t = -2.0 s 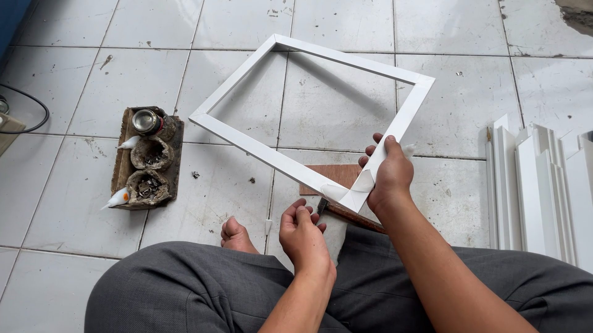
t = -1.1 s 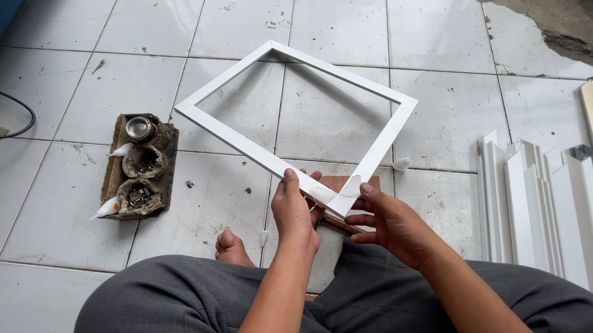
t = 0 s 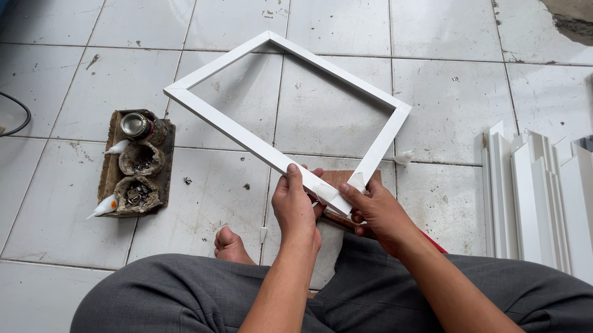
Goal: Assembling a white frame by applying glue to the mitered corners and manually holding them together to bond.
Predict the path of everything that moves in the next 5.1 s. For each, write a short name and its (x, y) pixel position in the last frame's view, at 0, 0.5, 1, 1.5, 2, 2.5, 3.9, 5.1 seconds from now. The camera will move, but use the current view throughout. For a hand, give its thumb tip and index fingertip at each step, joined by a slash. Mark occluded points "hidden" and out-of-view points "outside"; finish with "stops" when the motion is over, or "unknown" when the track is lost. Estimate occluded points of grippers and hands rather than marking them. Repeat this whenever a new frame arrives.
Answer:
white rectangular frame: (292, 116) (290, 115) (290, 111) (288, 110) (286, 111) (288, 110) (322, 86) (391, 62)
left hand: (288, 165)/(300, 166) (282, 166)/(296, 167) (313, 163)/(295, 165) (317, 178)/(301, 166) (315, 178)/(302, 167) (321, 179)/(294, 167) (358, 171)/(329, 145) (342, 194)/(340, 140)
right hand: (339, 182)/(349, 193) (358, 240)/(361, 204) (352, 194)/(344, 174) (338, 206)/(335, 182) (329, 226)/(319, 225) (368, 179)/(365, 174) (440, 112)/(407, 131) outside/(526, 69)

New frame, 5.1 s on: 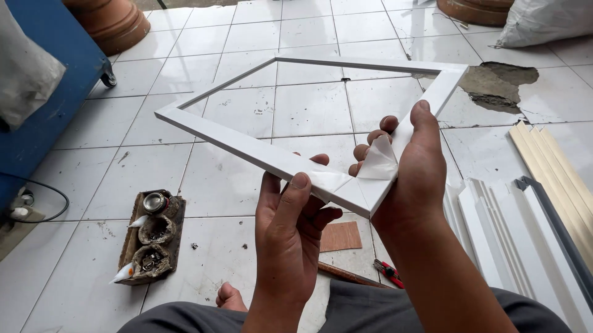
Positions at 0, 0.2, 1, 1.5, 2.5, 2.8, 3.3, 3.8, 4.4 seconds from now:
white rectangular frame: (320, 118) (317, 120) (271, 92) (249, 55) (240, 38) (273, 59) (278, 62) (257, 41) (271, 79)
left hand: (298, 181)/(300, 159) (297, 190)/(301, 164) (318, 193)/(307, 152) (342, 216)/(309, 149) (407, 283)/(306, 167) (403, 242)/(325, 194) (396, 227)/(326, 198) outside/(335, 199) (372, 219)/(315, 190)
right hand: (429, 110)/(391, 120) (450, 105)/(403, 114) (472, 91)/(424, 96) (499, 70)/(444, 82) (518, 68)/(462, 87) (510, 84)/(448, 104) (510, 90)/(448, 112) (521, 78)/(457, 103) (469, 97)/(423, 116)

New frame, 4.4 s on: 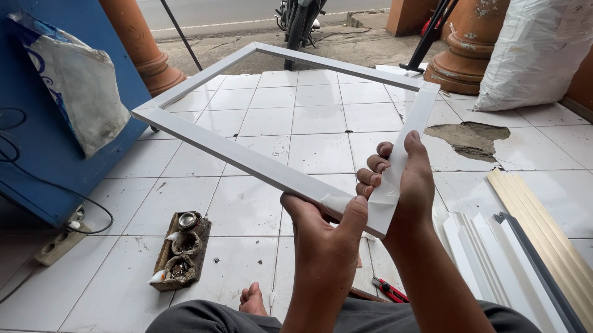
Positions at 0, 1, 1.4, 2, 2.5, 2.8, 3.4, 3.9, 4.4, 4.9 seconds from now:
white rectangular frame: (296, 123) (303, 128) (305, 127) (301, 122) (304, 128) (324, 130) (284, 107) (299, 145) (277, 149) (284, 159)
left hand: (358, 204)/(322, 192) (359, 202)/(323, 191) (353, 191)/(320, 190) (370, 219)/(323, 191) (386, 238)/(336, 193) (364, 227)/(332, 189) (321, 197)/(313, 172) (300, 198)/(295, 183) (279, 201)/(278, 184) (292, 199)/(293, 188)
right hand: (419, 136)/(392, 147) (420, 136)/(387, 149) (417, 134)/(387, 147) (422, 128)/(388, 139) (417, 134)/(390, 139) (416, 130)/(390, 137) (414, 135)/(389, 142) (381, 162)/(357, 171) (355, 225)/(354, 253) (314, 261)/(334, 265)

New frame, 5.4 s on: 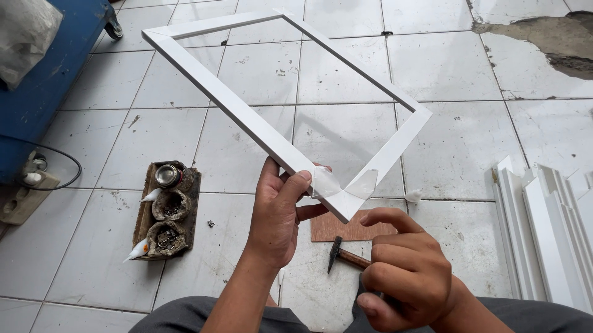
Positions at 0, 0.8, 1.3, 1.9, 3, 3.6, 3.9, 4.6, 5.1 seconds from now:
white rectangular frame: (292, 100) (293, 98) (331, 74) (324, 70) (340, 89) (336, 103) (339, 97) (347, 92) (338, 110)
left hand: (304, 178)/(305, 152) (305, 181)/(306, 155) (309, 184)/(307, 162) (305, 188)/(306, 159) (310, 186)/(309, 167) (352, 206)/(323, 173) (361, 223)/(331, 170) (342, 194)/(350, 172) (244, 179)/(280, 165)
right hand: (357, 288)/(377, 297) (341, 294)/(360, 294) (412, 170)/(367, 179) (386, 186)/(354, 199) (358, 231)/(352, 192) (395, 179)/(369, 185) (404, 176)/(379, 182) (405, 176)/(377, 181) (445, 157)/(425, 149)

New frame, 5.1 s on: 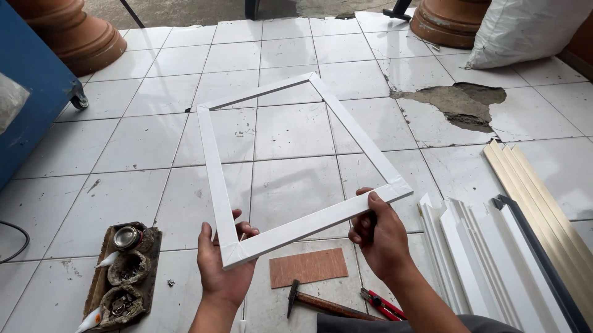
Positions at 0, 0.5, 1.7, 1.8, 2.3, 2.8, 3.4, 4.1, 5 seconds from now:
white rectangular frame: (287, 162) (280, 185) (274, 197) (274, 197) (274, 197) (275, 198) (278, 195) stops
left hand: (206, 225)/(239, 210) (265, 233)/(283, 230) (249, 241)/(240, 244) (249, 242)/(239, 243) (250, 241)/(239, 244) (253, 241)/(241, 244) (303, 269)/(305, 266) (296, 270)/(282, 271) (284, 273)/(272, 274)
right hand: (374, 197)/(358, 191) (316, 233)/(306, 229) (302, 261)/(319, 258) (298, 274)/(309, 261) (305, 264)/(321, 251) (292, 266)/(316, 255) (311, 244)/(305, 251) (307, 243)/(312, 250) (306, 243)/(311, 249)

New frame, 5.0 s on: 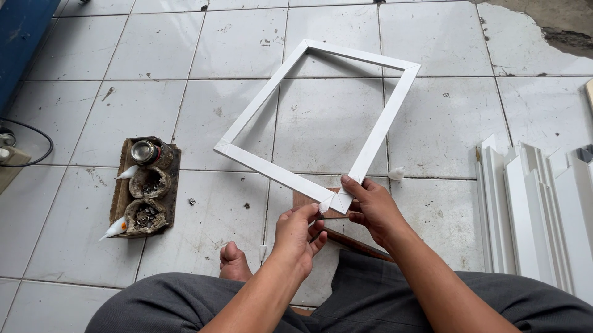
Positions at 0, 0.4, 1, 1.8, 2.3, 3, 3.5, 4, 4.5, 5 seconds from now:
white rectangular frame: (318, 120) (318, 119) (317, 131) (369, 65) (366, 75) (454, 141) (472, 139) (458, 147) (450, 145) (452, 150)
small white glue bottle: (397, 174) (397, 174) (397, 174) (397, 174) (397, 174) (397, 174) (397, 174) (361, 178) (348, 197) (348, 196)
left hand: (316, 210)/(303, 208) (336, 191)/(315, 196) (286, 172)/(304, 188) (261, 130)/(286, 150) (235, 136)/(269, 162) (300, 128)/(312, 162) (304, 132)/(318, 164) stops
right hand: (343, 181)/(346, 186) (343, 179)/(346, 184) (365, 166)/(360, 184) (361, 178)/(355, 184) (349, 198)/(343, 200) (339, 196)/(330, 185) (409, 174)/(429, 142) (360, 185)/(357, 176) (357, 204)/(349, 195) (360, 198)/(349, 192)

